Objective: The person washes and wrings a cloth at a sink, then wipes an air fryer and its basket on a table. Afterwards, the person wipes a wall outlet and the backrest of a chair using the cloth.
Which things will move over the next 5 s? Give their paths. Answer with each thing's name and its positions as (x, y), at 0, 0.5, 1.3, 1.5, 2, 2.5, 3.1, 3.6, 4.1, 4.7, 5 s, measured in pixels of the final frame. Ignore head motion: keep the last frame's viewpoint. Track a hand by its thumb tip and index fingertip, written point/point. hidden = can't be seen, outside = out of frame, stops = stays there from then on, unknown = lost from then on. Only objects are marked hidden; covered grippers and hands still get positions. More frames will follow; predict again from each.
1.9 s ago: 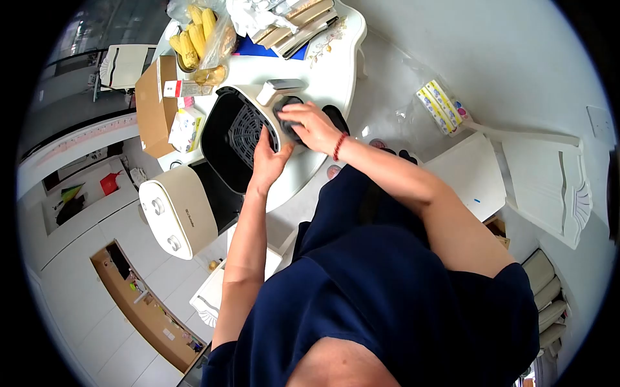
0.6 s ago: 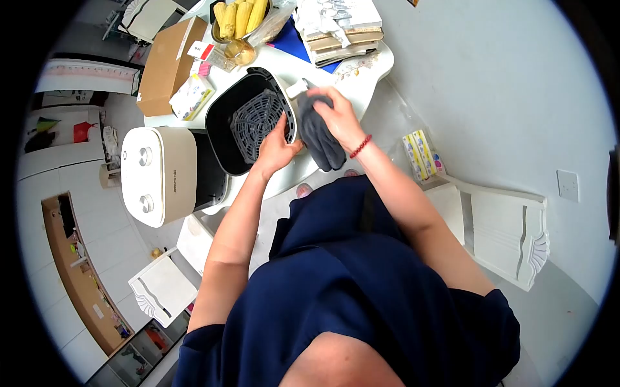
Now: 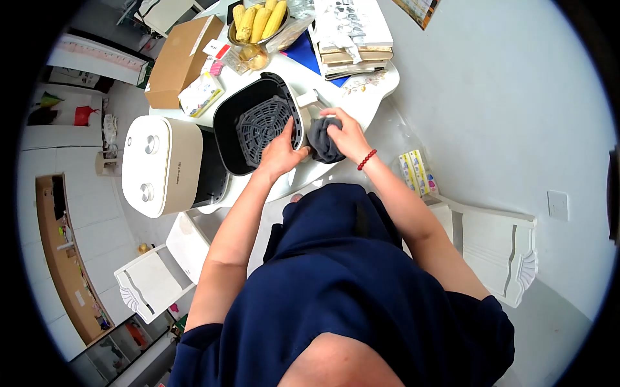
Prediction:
cream and black air fryer basket: (261, 124) (261, 124) (258, 125) (257, 125) (261, 124) (256, 123) (254, 123) (264, 120) (276, 122) (268, 123) (267, 123)
gray and yellow cloth: (325, 139) (318, 128) (292, 108) (305, 135) (313, 116) (317, 104) (309, 113) (321, 110) (340, 121) (329, 148) (323, 137)
left hand: (308, 151)/(288, 119) (324, 369)/outside (302, 158)/(289, 145) (303, 158)/(291, 144) (311, 135)/(287, 115) (306, 136)/(284, 115) (304, 137)/(283, 114) (307, 138)/(285, 115) (306, 136)/(294, 117) (301, 135)/(288, 118) (301, 135)/(285, 117)
right hand: (333, 128)/(324, 114) (320, 107)/(315, 91) (295, 109)/(289, 99) (306, 141)/(302, 130) (305, 110)/(302, 97) (318, 76)/(321, 76) (316, 130)/(306, 123) (322, 108)/(320, 92) (339, 104)/(336, 89) (339, 123)/(334, 116) (326, 131)/(321, 127)

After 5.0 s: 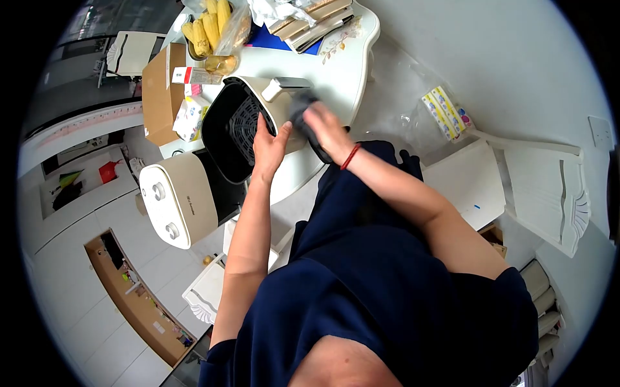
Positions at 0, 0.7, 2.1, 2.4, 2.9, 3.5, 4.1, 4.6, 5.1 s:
cream and black air fryer basket: (250, 127) (250, 125) (253, 126) (256, 128) (256, 127) (258, 126) (256, 124) (261, 115) (256, 111)
gray and yellow cloth: (308, 120) (305, 117) (299, 122) (313, 158) (306, 167) (299, 181) (328, 128) (299, 86) (334, 98)
left hand: (287, 124)/(267, 112) (288, 134)/(273, 114) (289, 129)/(279, 112) (292, 120)/(279, 108) (289, 114)/(278, 105) (289, 110)/(279, 102) (289, 113)/(282, 103) (293, 137)/(285, 113) (287, 138)/(275, 114)
right hand: (306, 114)/(303, 109) (302, 120)/(294, 114) (290, 118)/(284, 101) (309, 151)/(307, 143) (305, 155)/(299, 152) (294, 170)/(292, 165) (309, 150)/(304, 138) (298, 100)/(293, 85) (320, 62)/(320, 70)

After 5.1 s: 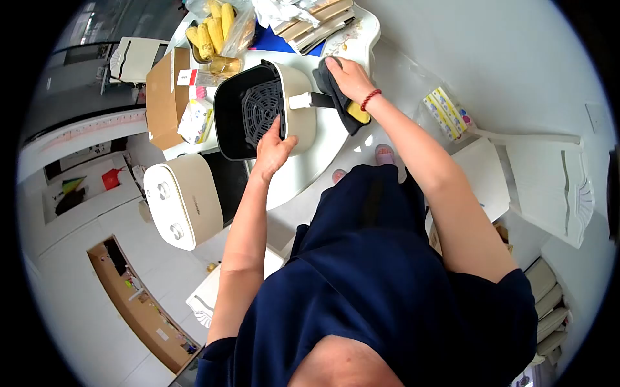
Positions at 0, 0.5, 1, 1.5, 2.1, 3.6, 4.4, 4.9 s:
gray and yellow cloth: (339, 96) (307, 95) (319, 96) (316, 100) (358, 79) (340, 156) (338, 97) (348, 105)
left hand: (294, 136)/(281, 113) (293, 139)/(282, 112) (300, 117)/(297, 94) (288, 115)/(296, 98) (280, 111)/(287, 95) (285, 149)/(286, 136) (296, 135)/(303, 124) (296, 131)/(303, 121)
right hand: (326, 61)/(325, 70) (286, 81)/(292, 80) (319, 97)/(313, 93) (324, 123)/(301, 100) (354, 64)/(350, 69) (333, 120)/(323, 133) (330, 81)/(331, 76) (320, 109)/(320, 97)

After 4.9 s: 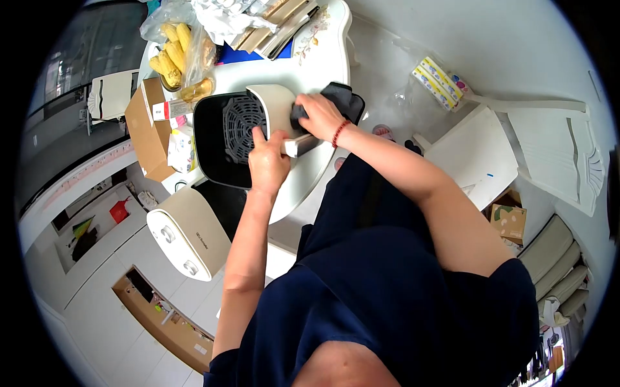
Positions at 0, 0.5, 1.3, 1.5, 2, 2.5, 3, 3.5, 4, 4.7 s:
cream and black air fryer basket: (244, 134) (244, 134) (243, 136) (241, 139) (239, 141) (238, 141) (238, 138) (238, 139) (239, 142) (247, 149)
gray and yellow cloth: (331, 105) (330, 104) (309, 114) (303, 117) (305, 116) (301, 117) (306, 117) (287, 104) (322, 46) (323, 89)
left hand: (281, 149)/(285, 137) (274, 151)/(279, 140) (273, 154)/(277, 143) (271, 150)/(277, 139) (272, 150)/(276, 139) (270, 151)/(274, 140) (270, 151)/(275, 139) (272, 150)/(276, 139) (272, 157)/(277, 145) (286, 163)/(258, 140)
right hand: (302, 117)/(299, 104) (300, 122)/(295, 112) (273, 128)/(267, 114) (277, 114)/(275, 100) (271, 126)/(266, 112) (266, 129)/(262, 116) (278, 99)/(280, 91) (277, 92)/(275, 87) (321, 33)/(312, 26) (311, 81)/(305, 56)

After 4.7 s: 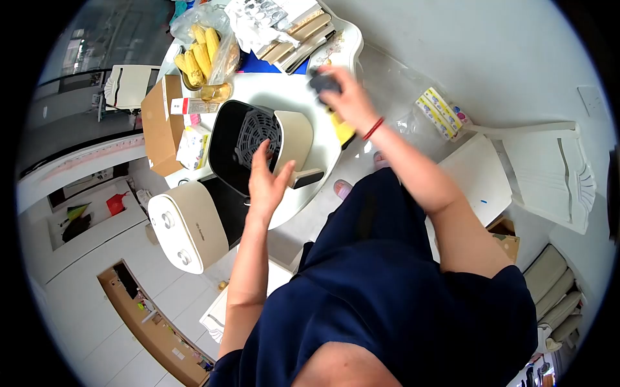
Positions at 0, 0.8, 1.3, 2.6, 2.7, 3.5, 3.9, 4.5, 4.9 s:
cream and black air fryer basket: (259, 148) (257, 154) (256, 147) (252, 141) (252, 142) (243, 143) (245, 142) stops
gray and yellow cloth: (332, 102) (338, 110) (325, 113) (315, 157) (318, 164) (322, 126) (271, 118) (307, 138) (327, 132)
left hand: (292, 165)/(270, 142) (283, 158)/(267, 147) (283, 147)/(265, 137) (290, 160)/(274, 148) (289, 157)/(272, 147) (286, 155)/(271, 143) (286, 164)/(269, 144) (287, 158)/(271, 142) (280, 154)/(264, 141)
right hand: (323, 93)/(320, 72) (320, 108)/(316, 99) (307, 126)/(298, 113) (313, 145)/(308, 132) (316, 156)/(314, 149) (318, 158)/(314, 155) (275, 133)/(272, 122) (288, 133)/(283, 124) (320, 167)/(315, 165)

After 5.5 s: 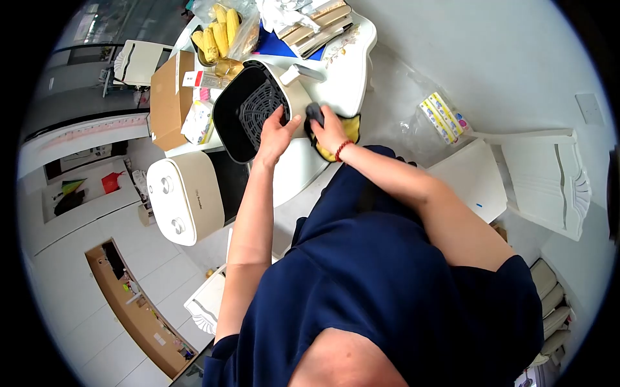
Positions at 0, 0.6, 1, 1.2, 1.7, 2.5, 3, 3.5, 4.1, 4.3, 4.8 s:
cream and black air fryer basket: (259, 110) (265, 109) (258, 107) (256, 108) (254, 110) (256, 109) (252, 112) (257, 129) (267, 163) (261, 180) (249, 185)
gray and yellow cloth: (330, 132) (310, 166) (329, 137) (330, 107) (332, 127) (316, 111) (358, 72) (343, 112) (320, 175) (314, 188) (309, 188)
left hand: (298, 117)/(293, 108) (300, 108)/(293, 102) (277, 136)/(271, 124) (281, 136)/(280, 128) (277, 135)/(276, 128) (278, 134)/(277, 127) (278, 135)/(277, 129) (279, 164)/(280, 158) (249, 220)/(246, 216) (244, 227)/(243, 224) (238, 229)/(239, 227)
right hand: (311, 121)/(318, 113) (310, 159)/(306, 155) (321, 119)/(316, 110) (311, 129)/(300, 118) (318, 152)/(309, 151) (321, 117)/(313, 103) (369, 67)/(363, 59) (339, 96)/(343, 80) (316, 155)/(319, 144) (306, 170)/(309, 155) (295, 175)/(296, 163)

